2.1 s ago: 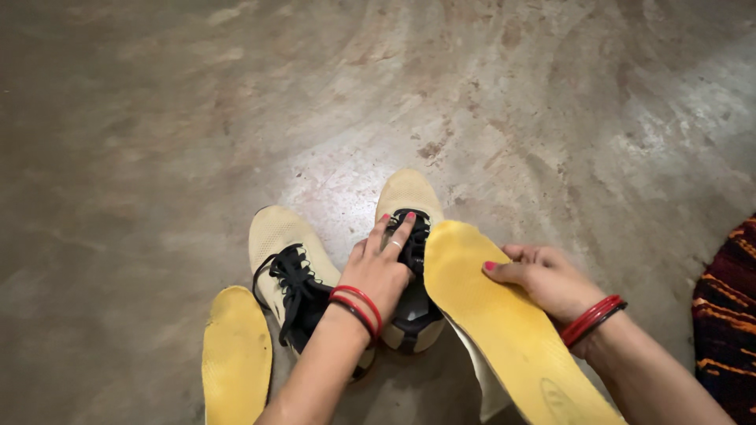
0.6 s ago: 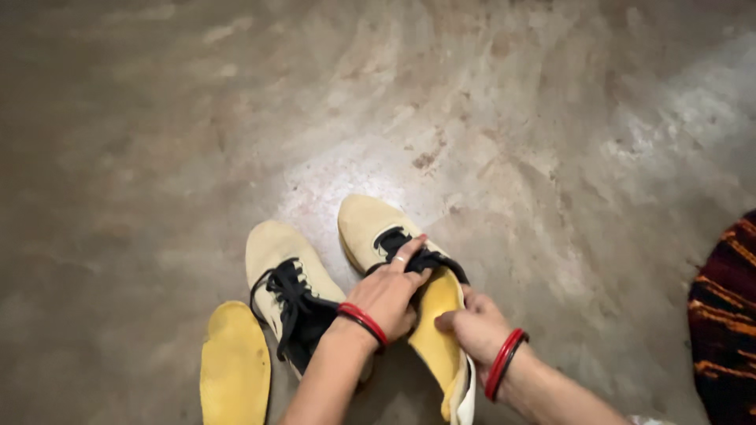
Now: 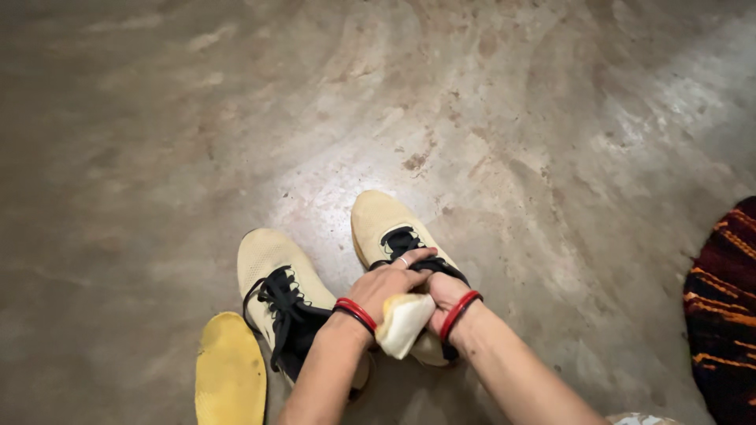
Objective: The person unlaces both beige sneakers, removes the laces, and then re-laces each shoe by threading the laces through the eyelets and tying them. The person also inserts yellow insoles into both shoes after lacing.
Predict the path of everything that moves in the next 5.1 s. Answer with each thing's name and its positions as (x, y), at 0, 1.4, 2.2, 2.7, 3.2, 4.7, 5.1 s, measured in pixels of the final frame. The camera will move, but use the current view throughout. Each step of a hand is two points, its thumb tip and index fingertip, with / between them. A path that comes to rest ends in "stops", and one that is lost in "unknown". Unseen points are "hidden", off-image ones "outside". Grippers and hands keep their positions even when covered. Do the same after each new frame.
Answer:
beige sneaker with black laces: (404, 260) (414, 255) (418, 252) (422, 257) (426, 267) (417, 278) (417, 278)
yellow insole: (403, 321) (430, 313) hidden hidden (438, 307) hidden hidden
yellow insole: (230, 385) (230, 385) (230, 385) (230, 385) (230, 385) (286, 349) (321, 285)
left hand: (421, 297)/(431, 280) (412, 296)/(439, 266) (412, 298)/(442, 268) (421, 299)/(443, 275) (397, 296)/(414, 284) (273, 270)/(252, 249) (310, 223)/(290, 198)
right hand: (408, 274)/(397, 268) (435, 295)/(431, 287) (451, 367)/(450, 322) (458, 369)/(455, 342) (440, 377)/(455, 356) (378, 307)/(379, 289) (358, 289)/(353, 276)

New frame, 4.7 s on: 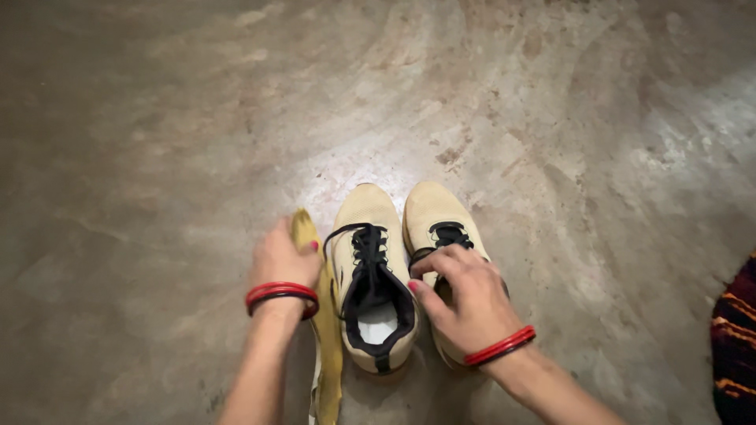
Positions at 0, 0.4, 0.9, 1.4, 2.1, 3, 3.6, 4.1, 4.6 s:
beige sneaker with black laces: (371, 274) (371, 274) (374, 263) (379, 268) (390, 268) (379, 257) (379, 256) (382, 256) (374, 257)
yellow insole: (324, 316) (380, 252) (470, 229) (513, 265) (515, 300) (410, 356) (369, 356) (362, 352) (384, 361)
left hand: (313, 242)/(293, 220) (365, 196)/(345, 171) (388, 306)/(411, 278) (380, 292)/(392, 284) (380, 297)/(381, 213) (379, 273)/(397, 261) (392, 283)/(392, 269) (387, 274)/(405, 254) (382, 281)/(403, 261)
right hand: (417, 285)/(417, 270) (407, 264)/(398, 252) (508, 199)/(493, 189) (539, 213)/(518, 216) (513, 248)/(508, 248) (421, 310)/(404, 307) (394, 293)/(382, 285) (391, 272)/(373, 272) (390, 298)/(391, 289)

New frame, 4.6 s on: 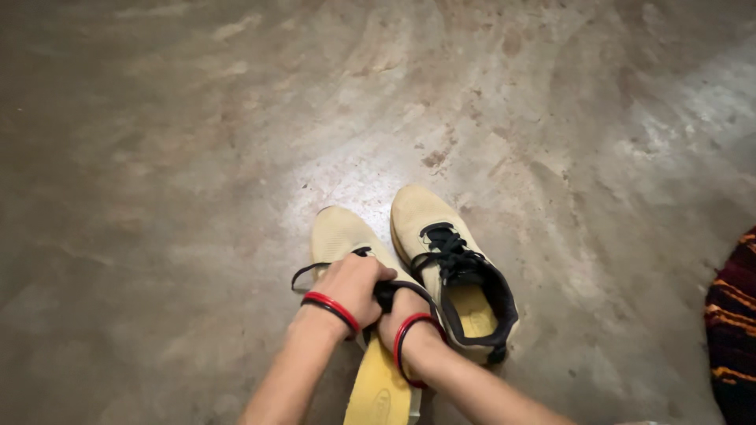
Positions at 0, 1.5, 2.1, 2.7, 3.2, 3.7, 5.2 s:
beige sneaker with black laces: (364, 274) (374, 280) (378, 281) (382, 286) (389, 283) (384, 280) (383, 271)
yellow insole: (380, 380) (394, 339) (390, 331) hidden hidden hidden hidden
left hand: (372, 299)/(392, 276) (369, 302)/(401, 267) (373, 309)/(407, 272) (376, 309)/(408, 277) (378, 303)/(413, 277) (375, 293)/(407, 266) (404, 312)/(405, 306)
right hand: (383, 313)/(384, 304) (414, 343)/(405, 316) (413, 359)/(403, 347) (399, 358)/(384, 345) (384, 327)/(377, 318) (399, 354)/(393, 347) (491, 318)/(471, 306)

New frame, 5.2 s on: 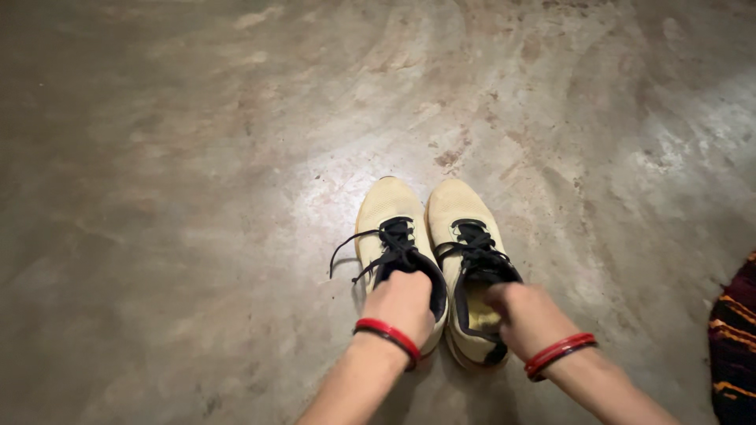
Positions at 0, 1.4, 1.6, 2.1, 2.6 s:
beige sneaker with black laces: (475, 262) (476, 241) (475, 240) (476, 242) (478, 247)
left hand: (418, 301)/(419, 296) (433, 299)/(427, 290) (430, 293)/(423, 283) (431, 292)/(427, 286) (429, 324)/(404, 274)
right hand: (503, 312)/(483, 300) (472, 281)/(474, 276) (462, 294)/(465, 275) (453, 296)/(460, 261) (470, 321)/(493, 280)

